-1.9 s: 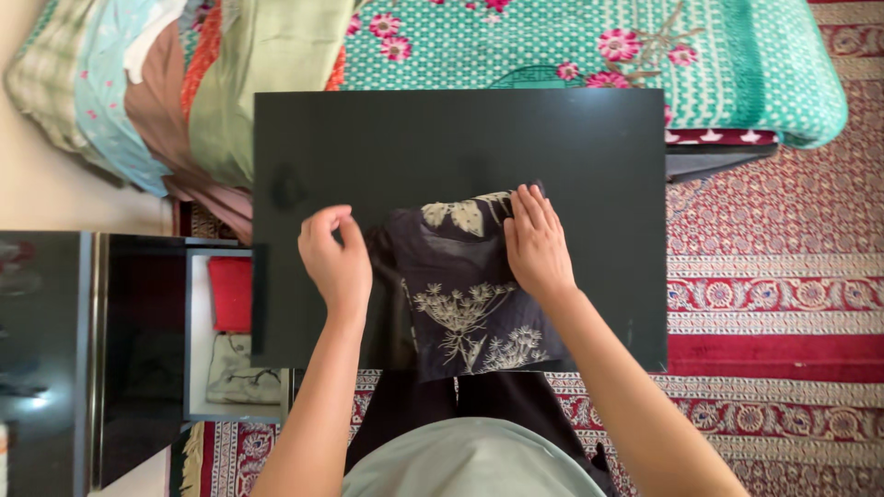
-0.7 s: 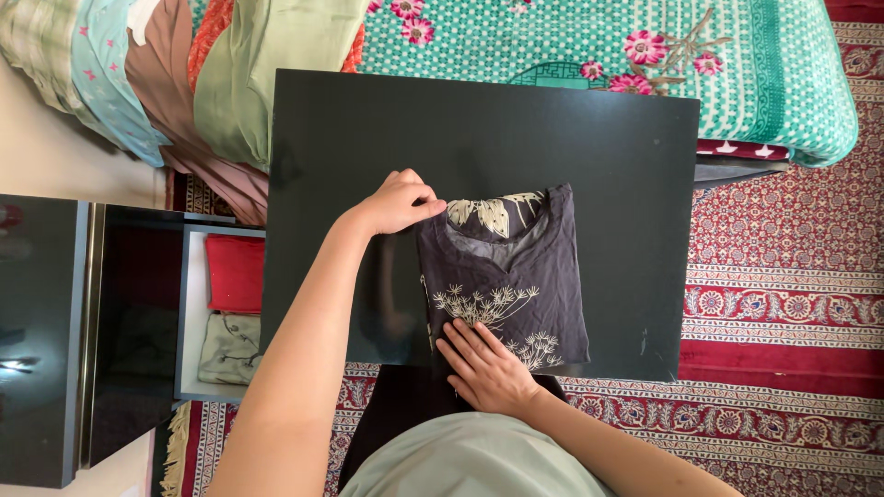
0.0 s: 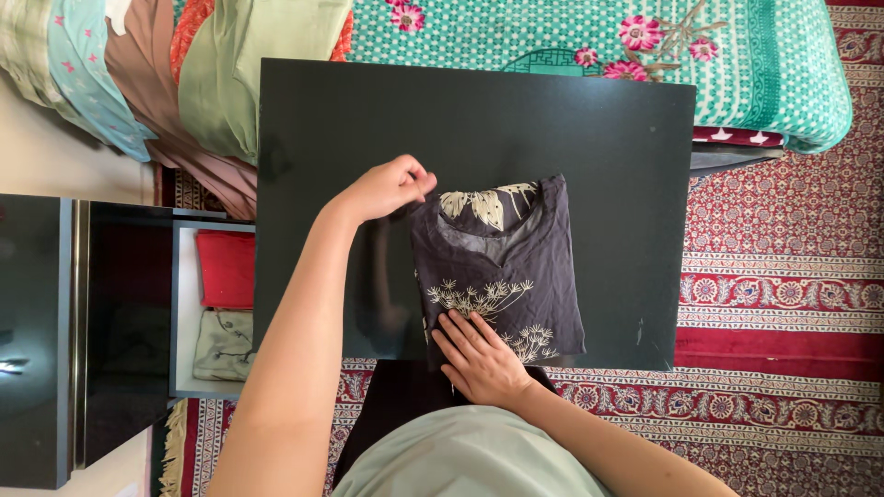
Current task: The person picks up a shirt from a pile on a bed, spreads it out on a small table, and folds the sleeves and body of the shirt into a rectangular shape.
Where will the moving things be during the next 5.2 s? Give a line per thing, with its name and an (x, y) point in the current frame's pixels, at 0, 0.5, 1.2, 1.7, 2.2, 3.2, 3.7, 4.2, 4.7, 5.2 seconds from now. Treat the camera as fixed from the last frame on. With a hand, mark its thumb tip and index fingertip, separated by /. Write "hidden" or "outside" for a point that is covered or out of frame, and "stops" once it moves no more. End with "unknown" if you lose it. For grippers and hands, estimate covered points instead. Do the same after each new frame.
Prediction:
dark purple floral shirt: (497, 273) (497, 274) (497, 271) (501, 278) (498, 268) (491, 259) (489, 257) (484, 277) stops
left hand: (432, 182)/(423, 179) (427, 188)/(425, 182) (443, 230)/(427, 207) (466, 229)/(434, 199) (472, 214)/(435, 182) (480, 220)/(469, 185) (478, 219)/(469, 184) (474, 236)/(464, 200) (465, 230)/(455, 201) (482, 224)/(465, 189)
right hand: (444, 369)/(437, 330) (441, 372)/(434, 331) (551, 255)/(559, 221) (528, 221)/(558, 188) (516, 217)/(562, 182) (489, 233)/(496, 198) (486, 230)/(493, 194) (481, 248)/(489, 211) (523, 236)/(522, 213) (497, 222)/(515, 189)

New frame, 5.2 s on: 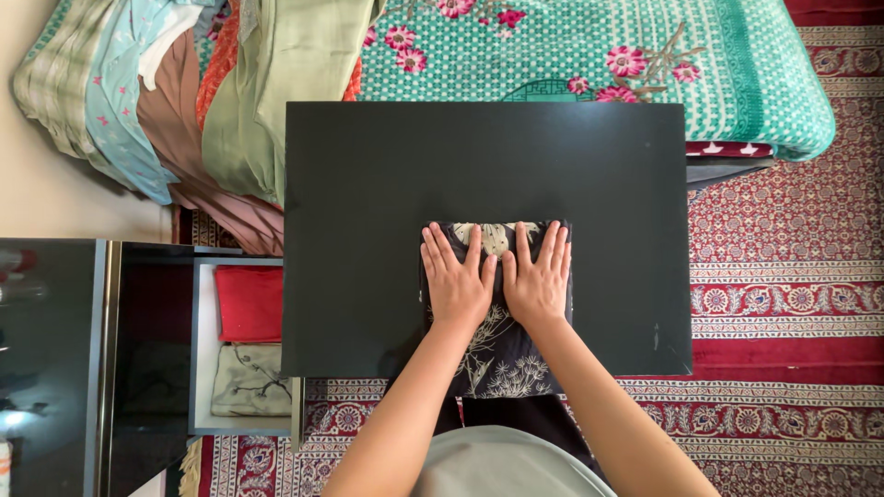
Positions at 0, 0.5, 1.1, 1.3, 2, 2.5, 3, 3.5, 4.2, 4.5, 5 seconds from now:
dark purple floral shirt: (496, 308) (499, 306) (499, 305) (497, 294) (498, 291) (495, 289) (495, 291) (493, 293) (498, 287) (502, 284) (500, 276)
left hand: (493, 257)/(476, 226) (495, 254)/(482, 221) (496, 249)/(483, 217) (494, 242)/(482, 210) (502, 320)/(497, 282) (498, 321)/(493, 282) (471, 327)/(448, 287) (478, 293)/(458, 253) (440, 263)/(421, 235) (411, 257)/(408, 241) (535, 276)/(535, 238)
right hand: (507, 255)/(521, 223) (505, 253)/(515, 221) (502, 251)/(510, 217) (500, 241)/(509, 207) (506, 323)/(509, 286) (504, 323)/(507, 287) (518, 344)/(528, 308) (507, 336)/(517, 297) (580, 276)/(583, 258) (583, 223)/(579, 220) (571, 199)/(568, 206)

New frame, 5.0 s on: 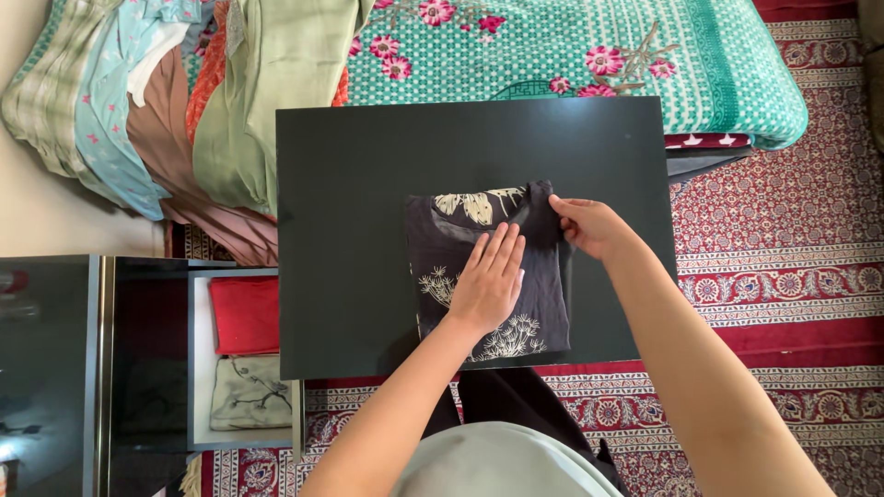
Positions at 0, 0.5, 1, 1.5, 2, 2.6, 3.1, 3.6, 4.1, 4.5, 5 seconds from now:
left hand: (521, 272)/(519, 235) (524, 279)/(516, 243) (553, 346)/(558, 308) (561, 268)/(547, 225) (522, 181)/(512, 177) (524, 181)/(516, 185) (521, 183)/(518, 181) (529, 187)/(539, 179) (523, 190)/(538, 180) stops
right hand: (554, 197)/(551, 205) (545, 195)/(560, 184) (529, 185)/(530, 182) (559, 179)/(551, 173) (546, 177)/(536, 181) (543, 181)/(539, 185) (540, 187)/(543, 181) (543, 183)/(549, 176) (555, 203)/(547, 209) (545, 197)/(545, 206) (548, 207)/(553, 207)

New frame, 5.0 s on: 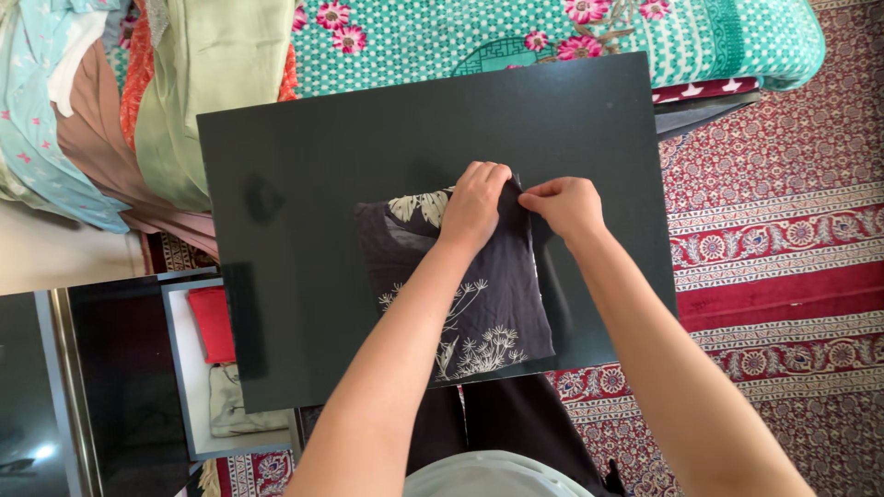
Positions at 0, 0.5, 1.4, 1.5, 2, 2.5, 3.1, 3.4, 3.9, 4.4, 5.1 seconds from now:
left hand: (490, 189)/(506, 174) (496, 190)/(506, 180) (528, 216)/(508, 179) (525, 214)/(509, 173) (522, 210)/(506, 174) (520, 208)/(503, 171) (521, 209)/(505, 171) (522, 209)/(506, 170) (522, 209)/(507, 170) (521, 209)/(505, 170) (519, 202)/(501, 164)
right hand: (522, 201)/(528, 199) (534, 221)/(527, 234) (536, 269)/(534, 268) (535, 268)/(530, 272) (535, 269)/(527, 271) (545, 268)/(558, 261) (546, 287)/(537, 298) (540, 290)/(535, 292) (551, 313)/(549, 311) (544, 326)/(545, 325) (576, 331)/(564, 313)

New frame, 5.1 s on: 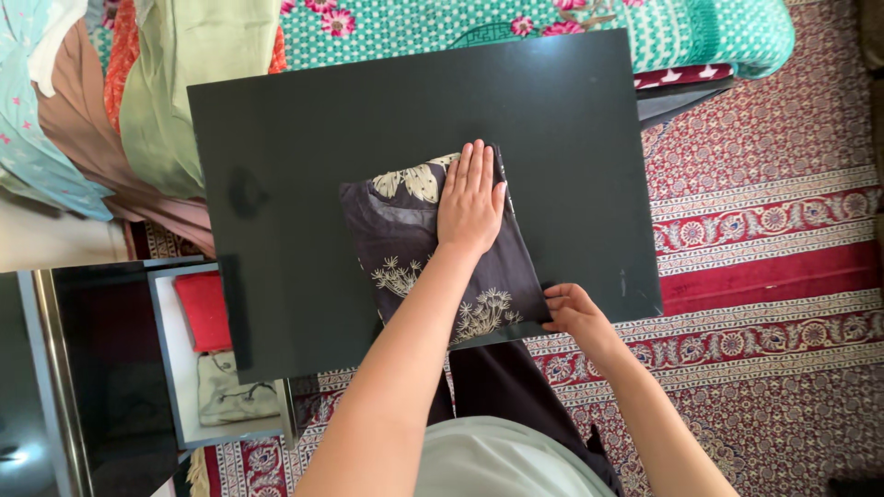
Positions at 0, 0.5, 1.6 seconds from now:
left hand: (503, 183)/(486, 146) (502, 179)/(484, 142) (339, 178)/(335, 181)
right hand: (558, 310)/(546, 293) (477, 291)/(493, 247) (484, 141)/(490, 142)

